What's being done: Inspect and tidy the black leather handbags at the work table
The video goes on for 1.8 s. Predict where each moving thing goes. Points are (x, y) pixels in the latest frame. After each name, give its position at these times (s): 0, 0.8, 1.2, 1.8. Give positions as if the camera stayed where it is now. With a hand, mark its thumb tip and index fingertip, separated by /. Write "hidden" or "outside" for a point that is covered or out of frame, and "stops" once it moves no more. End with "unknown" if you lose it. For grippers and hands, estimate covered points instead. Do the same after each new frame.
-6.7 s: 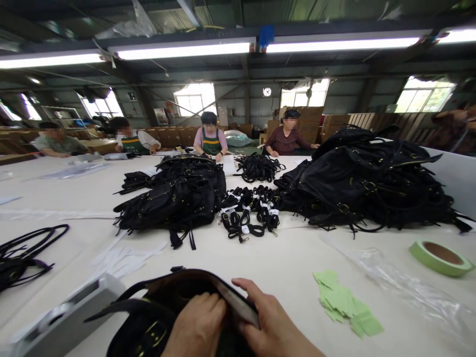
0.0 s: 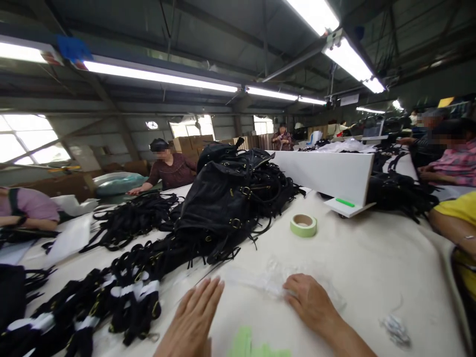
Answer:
clear plastic bag: (305, 283) (319, 286) (319, 290) (315, 288)
right hand: (290, 294)/(284, 293) (277, 312)/(279, 278) (277, 316)/(277, 292) (279, 317)/(277, 297)

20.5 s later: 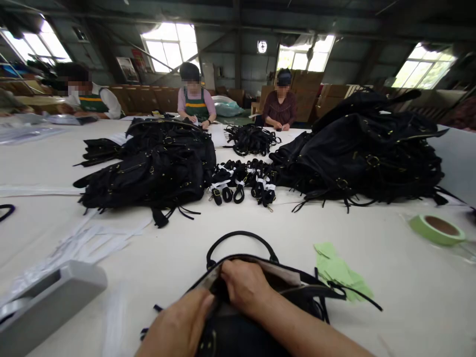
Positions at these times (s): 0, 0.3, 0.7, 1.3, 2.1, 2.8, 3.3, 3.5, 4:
black leather handbag: (242, 312) (240, 316) (251, 306) (252, 312) (255, 319) (252, 318) (249, 319) stops
left hand: (201, 293)/(210, 304) (195, 301)/(203, 283) (227, 274)/(228, 274) (218, 292)/(224, 300) (202, 296)/(207, 303) (208, 290)/(205, 304) (209, 294)/(204, 309) (209, 296)/(204, 309) (211, 298)/(204, 310)
right hand: (227, 280)/(223, 281) (227, 301)/(222, 305) (240, 300)/(235, 302) (237, 286)/(234, 295) (234, 296)/(228, 297) (225, 308)/(223, 310) (228, 307)/(223, 315) stops

